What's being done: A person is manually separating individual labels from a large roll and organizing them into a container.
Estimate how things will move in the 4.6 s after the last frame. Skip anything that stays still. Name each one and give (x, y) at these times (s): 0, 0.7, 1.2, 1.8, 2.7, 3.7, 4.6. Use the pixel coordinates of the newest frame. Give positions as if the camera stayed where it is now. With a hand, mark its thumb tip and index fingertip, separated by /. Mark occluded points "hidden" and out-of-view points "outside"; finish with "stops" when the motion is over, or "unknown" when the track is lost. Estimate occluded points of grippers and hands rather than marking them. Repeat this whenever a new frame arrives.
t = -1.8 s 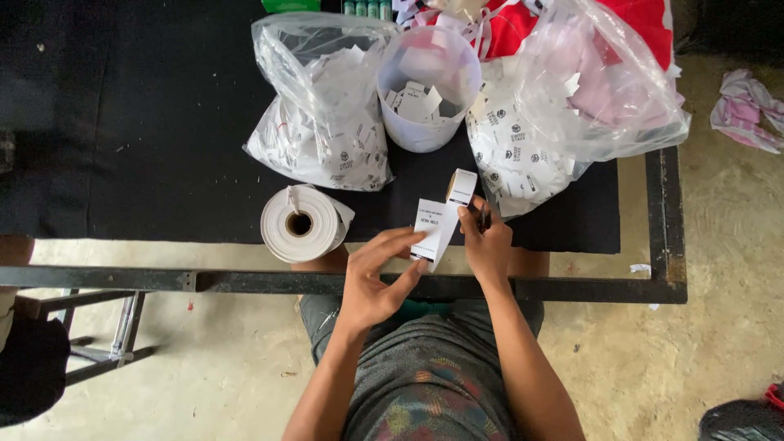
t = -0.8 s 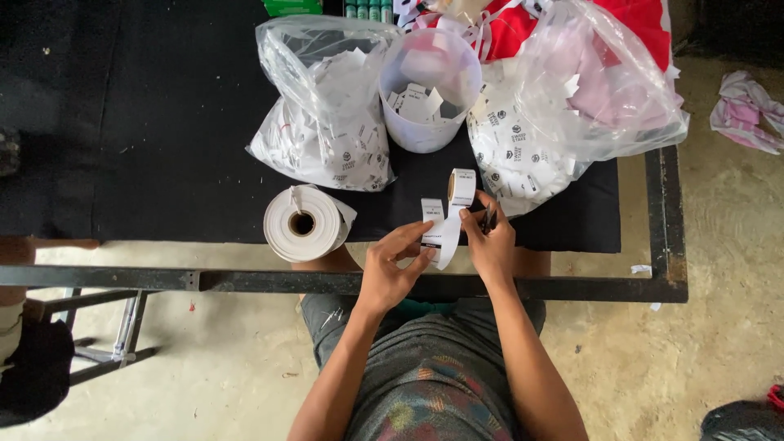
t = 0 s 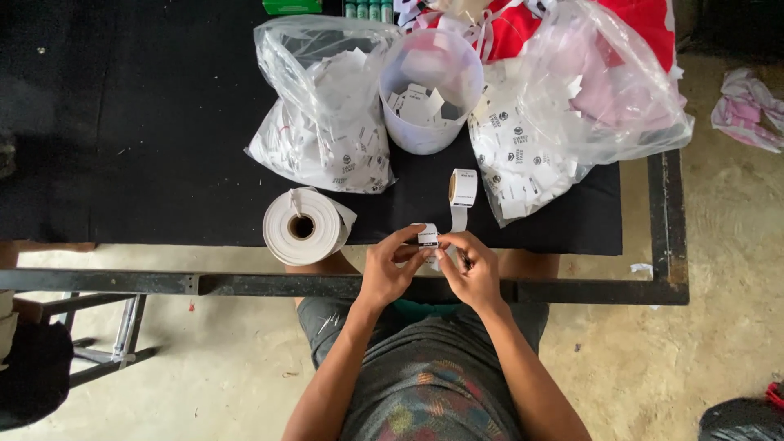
left hand: (426, 251)/(422, 225) (427, 249)/(427, 226) (426, 247)/(426, 232) (427, 245)/(432, 239) (426, 245)/(430, 241) (424, 245)/(430, 240) (424, 244)/(428, 246)

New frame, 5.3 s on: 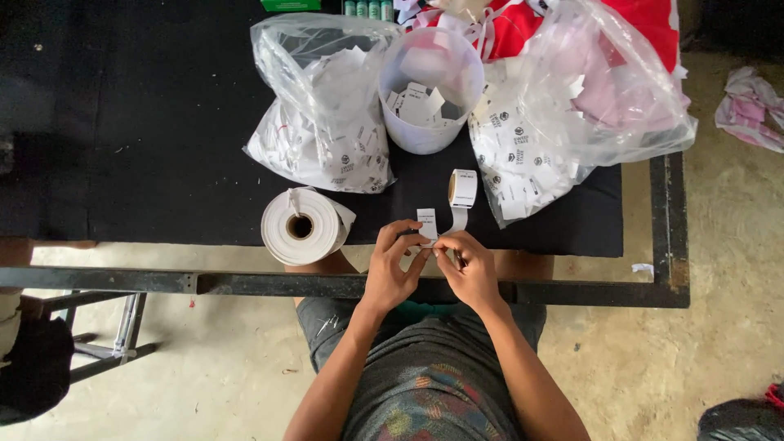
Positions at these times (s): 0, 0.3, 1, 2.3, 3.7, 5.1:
small dark thread snips: (458, 260) (460, 260) (462, 258) (464, 259) (446, 245) (435, 253)
left hand: (427, 247)/(428, 246) (426, 248)/(428, 249) (426, 248)/(425, 248) (426, 251)/(427, 242) (411, 246)/(418, 244) (408, 247)/(419, 244)

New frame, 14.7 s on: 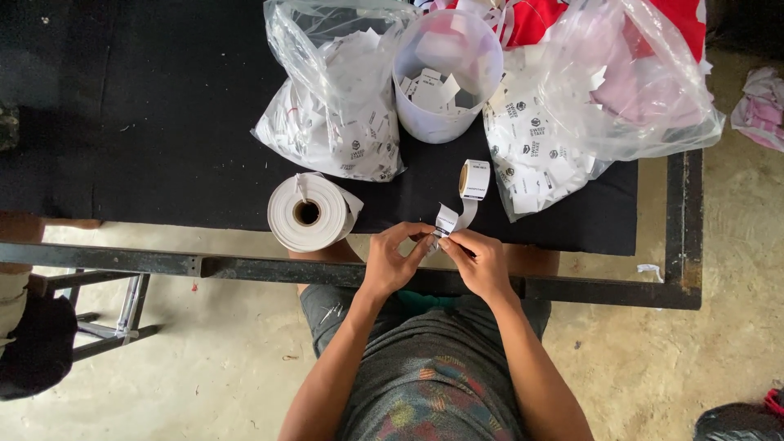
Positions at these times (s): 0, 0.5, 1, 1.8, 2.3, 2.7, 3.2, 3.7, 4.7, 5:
white printed label with black stripe: (446, 220) (446, 221) (449, 215) (445, 222) (449, 233) (450, 234) (414, 216) (435, 159) hidden hidden
left hand: (430, 237)/(433, 229) (428, 235)/(433, 226) (417, 224)/(422, 216) (424, 229)/(439, 223) (438, 248)/(429, 234) (435, 239)/(438, 230) (414, 223)/(413, 221) (439, 167)/(435, 163) (448, 82)/(437, 90) (462, 100)/(451, 94)
right hand: (439, 234)/(442, 253) (439, 233)/(443, 252) (437, 236)/(442, 244) (428, 249)/(433, 250) (442, 238)/(451, 250) (446, 239)/(458, 255) (440, 245)/(441, 250) (447, 241)/(459, 261) (452, 234)/(464, 259) (451, 232)/(463, 257)

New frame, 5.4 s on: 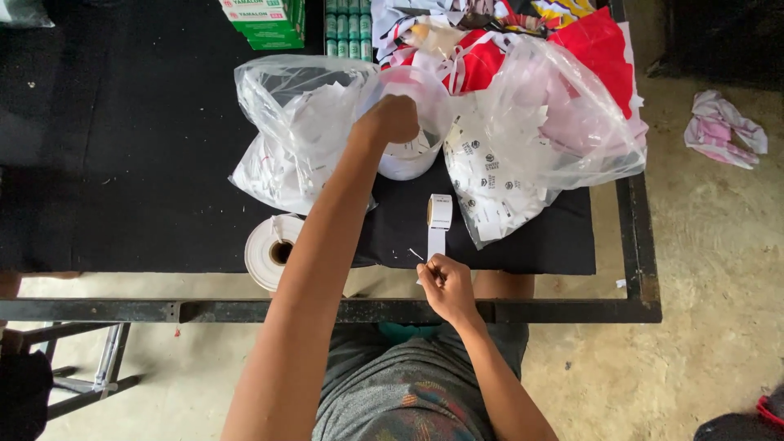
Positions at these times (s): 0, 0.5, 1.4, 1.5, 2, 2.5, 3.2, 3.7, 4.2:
left hand: (410, 127)/(410, 120) (416, 129)/(423, 122) (414, 128)/(409, 116) (416, 125)/(410, 119) (404, 138)/(410, 133) (393, 132)/(398, 125) (394, 129)/(398, 126) (408, 137)/(412, 135) (419, 132)/(422, 134)

